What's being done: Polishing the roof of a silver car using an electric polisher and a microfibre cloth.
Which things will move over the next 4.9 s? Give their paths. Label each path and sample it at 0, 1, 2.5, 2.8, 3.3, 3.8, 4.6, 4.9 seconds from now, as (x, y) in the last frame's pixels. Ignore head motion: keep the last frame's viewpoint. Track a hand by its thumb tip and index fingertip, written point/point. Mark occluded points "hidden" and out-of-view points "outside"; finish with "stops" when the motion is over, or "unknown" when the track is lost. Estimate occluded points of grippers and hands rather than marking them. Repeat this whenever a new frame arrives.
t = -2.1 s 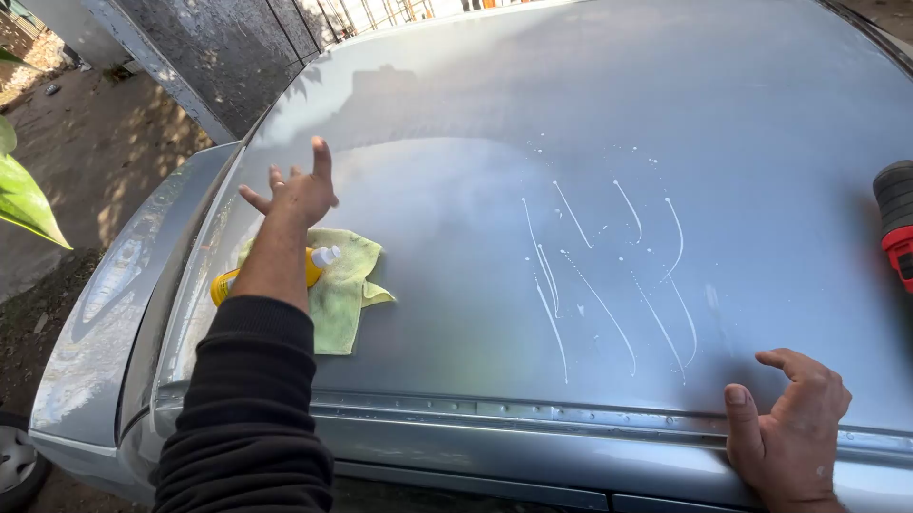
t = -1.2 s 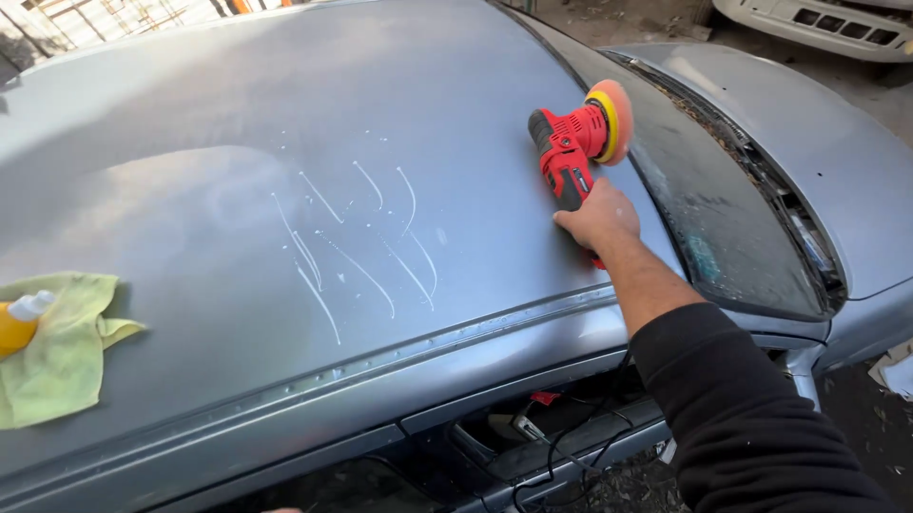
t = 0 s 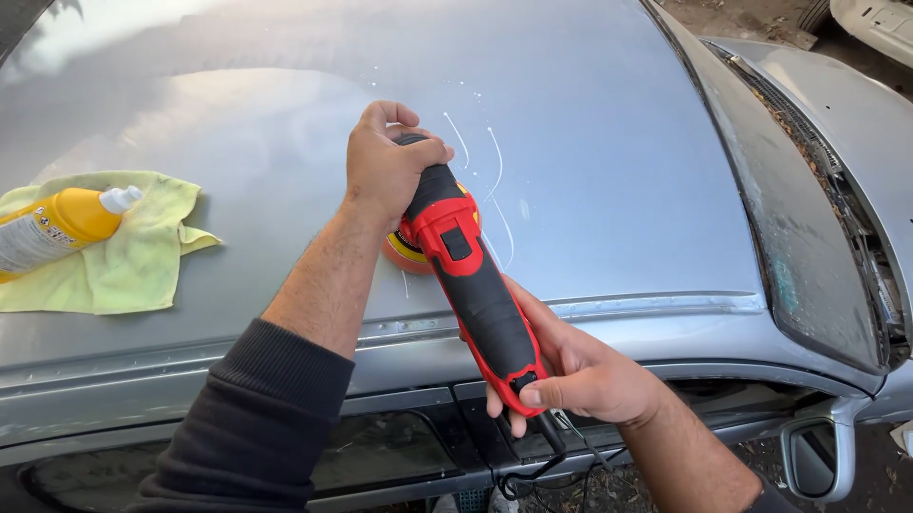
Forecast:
red and black electric polisher: (461, 262) (465, 272) (472, 277) (472, 271) (393, 226) (513, 185) (344, 103) (450, 88)
left hand: (443, 153)/(415, 118) (442, 160)/(414, 132) (472, 226)/(412, 152) (472, 219)/(434, 145) (394, 167)/(360, 109) (508, 123)/(483, 69) (342, 42)/(319, 3) (453, 29)/outside
right hand: (525, 398)/(483, 281) (534, 413)/(492, 288) (505, 353)/(499, 287) (495, 349)/(497, 283) (427, 285)/(433, 236) (522, 223)/(529, 189) (359, 124)/(376, 99) (461, 106)/(468, 86)

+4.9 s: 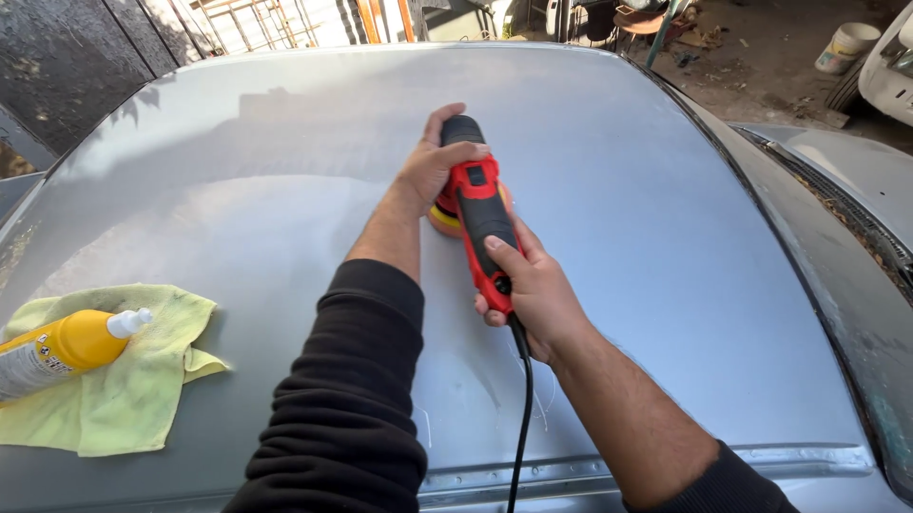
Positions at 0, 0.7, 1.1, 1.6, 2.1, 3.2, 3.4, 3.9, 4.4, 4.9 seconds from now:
red and black electric polisher: (478, 200) (366, 194) (412, 252) (548, 323) (349, 357) (318, 511) outside outside outside outside
left hand: (483, 152)/(464, 109) (363, 147)/(335, 110) (404, 200)/(373, 156) (562, 264)/(539, 195) (342, 293)/(306, 228) (316, 439)/(277, 345) (353, 464)/(298, 373) (717, 505)/(657, 369) (376, 502)/(323, 393) (405, 475)/(350, 378)
right hand: (492, 243)/(500, 213) (384, 231)/(394, 200) (439, 307)/(441, 263) (557, 394)/(574, 344) (376, 453)/(393, 369) outside/(384, 508) outside outside outside outside

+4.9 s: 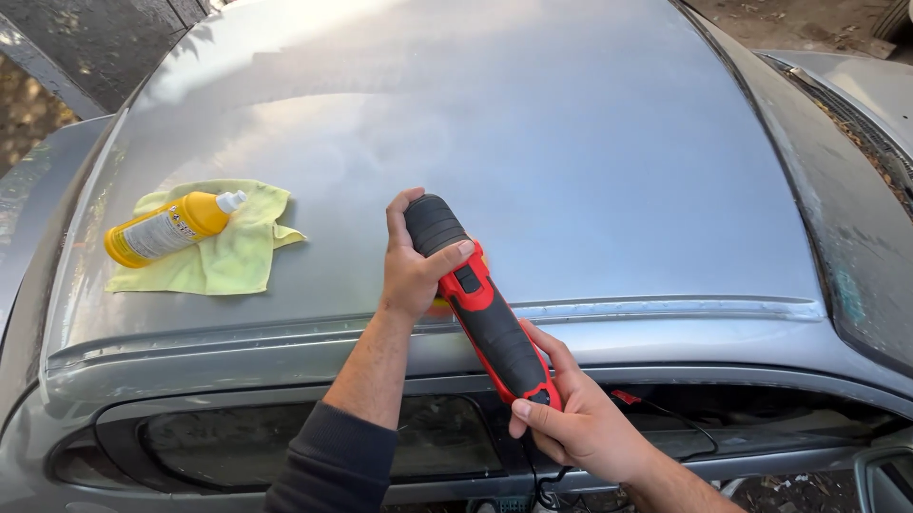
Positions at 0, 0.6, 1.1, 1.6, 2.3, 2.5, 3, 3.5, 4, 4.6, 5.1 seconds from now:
red and black electric polisher: (474, 292) (425, 226) (409, 160) (408, 96) (471, 78) (498, 83) (565, 94) (542, 123) (462, 124) (381, 137) (412, 158)
left hand: (463, 247)/(422, 193) (412, 182)/(375, 142) (401, 122)/(369, 88) (402, 59)/(375, 31) (470, 40)/(445, 14) (498, 43)/(474, 16) (573, 52)/(552, 20) (555, 78)/(542, 40) (468, 81)/(453, 45) (379, 96)/(358, 60) (405, 114)/(381, 76)
right hand: (516, 411)/(518, 325) (469, 305)/(471, 261) (447, 223)/(451, 188) (437, 137)/(443, 115) (495, 115)/(504, 99) (521, 121)/(531, 104) (582, 142)/(593, 125) (551, 173)/(572, 153) (472, 177)/(495, 155) (403, 189)/(421, 159) (435, 217)/(449, 180)

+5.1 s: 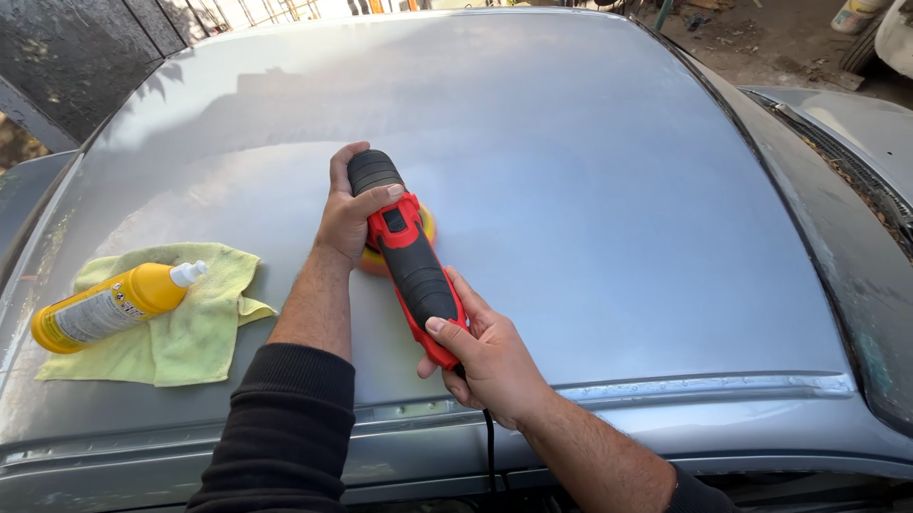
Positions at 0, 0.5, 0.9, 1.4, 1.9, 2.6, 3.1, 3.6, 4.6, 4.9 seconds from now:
red and black electric polisher: (402, 242) (487, 243) (565, 241) (612, 269) (526, 294) (418, 307) (358, 336) (421, 364) (628, 366) (650, 388)
left hand: (393, 191)/(364, 145) (487, 187)/(455, 136) (572, 187)/(538, 134) (628, 217)/(595, 156) (536, 239)/(509, 174) (419, 251)/(393, 188) (349, 280)/(319, 217) (412, 307)/(376, 238) (642, 311)/(596, 230) (669, 334)/(625, 246)
right hand: (433, 322)/(446, 266) (522, 322)/(533, 270) (598, 323)/(603, 276) (640, 361)/(650, 314) (550, 393)/(570, 336) (443, 407)/(468, 339) (393, 444)/(418, 362) (465, 487)/(478, 395) (671, 487)/(668, 411) (685, 510)/(684, 432)

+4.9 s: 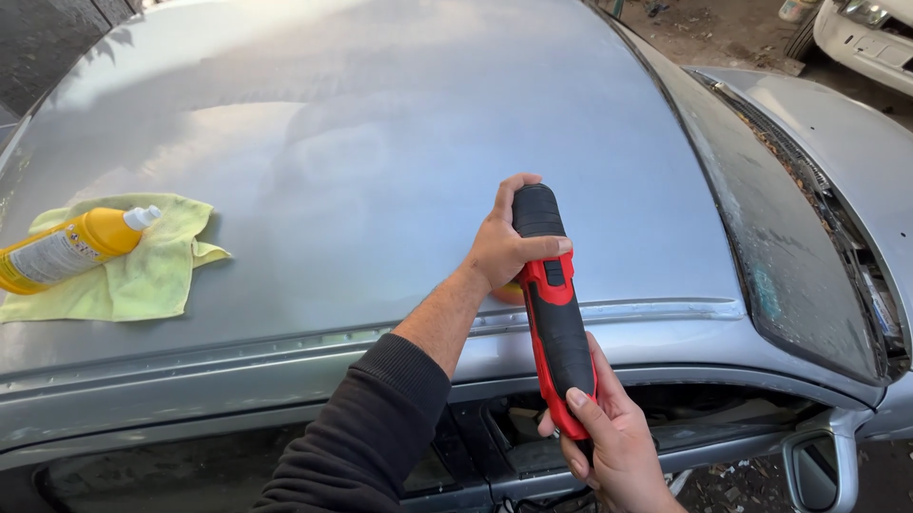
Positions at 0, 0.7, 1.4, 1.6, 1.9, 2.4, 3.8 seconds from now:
red and black electric polisher: (551, 295) (418, 310) (301, 321) (285, 326) (310, 339) (408, 333) (523, 182)
left hand: (562, 245)/(535, 178) (421, 260)/(400, 190) (297, 270)/(272, 205) (277, 276)/(251, 211) (302, 287)/(269, 220) (407, 278)/(375, 209) (534, 135)/(512, 89)
right hand: (571, 387)/(582, 335) (437, 414)/(459, 343) (325, 423)/(357, 348) (311, 431)/(342, 351) (340, 446)/(365, 365) (437, 439)/(453, 362) (537, 246)/(553, 217)

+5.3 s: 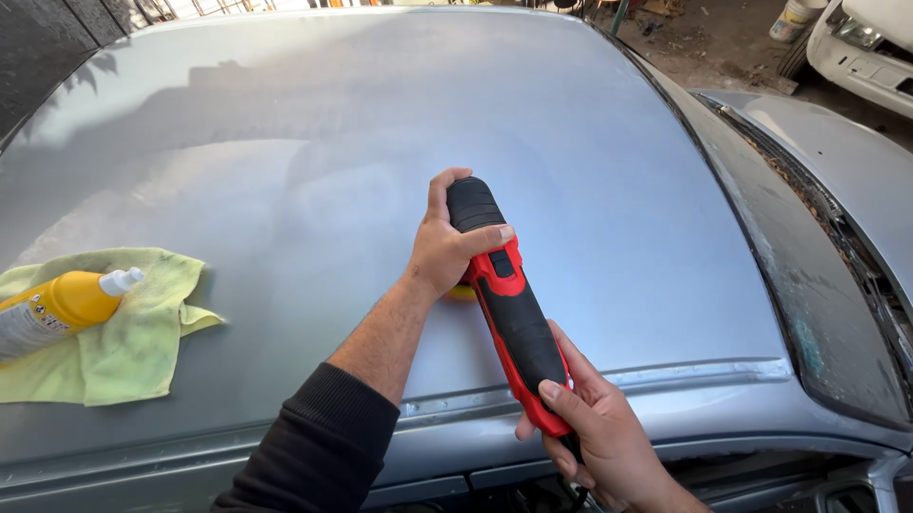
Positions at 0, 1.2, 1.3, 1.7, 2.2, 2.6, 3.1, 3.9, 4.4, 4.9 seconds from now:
red and black electric polisher: (504, 285) (463, 362) (458, 332) (449, 226) (433, 149) (407, 185) (403, 277) (384, 452) (353, 342) (365, 206)
left hand: (506, 232)/(465, 172) (468, 305)/(440, 227) (464, 276)/(439, 204) (453, 178)/(432, 127) (439, 104)/(417, 69) (407, 136)/(381, 97) (400, 226)/(366, 169) (373, 403)/(337, 311) (350, 286)/(331, 215) (365, 158)/(348, 116)
right hand: (545, 379)/(548, 324) (483, 478)/(507, 397) (476, 445)/(500, 369) (468, 306)/(484, 263) (455, 195)/(464, 171) (434, 241)/(443, 209) (441, 364)/(452, 308) outside/(445, 472) (370, 461)/(403, 380) (375, 275)/(400, 236)

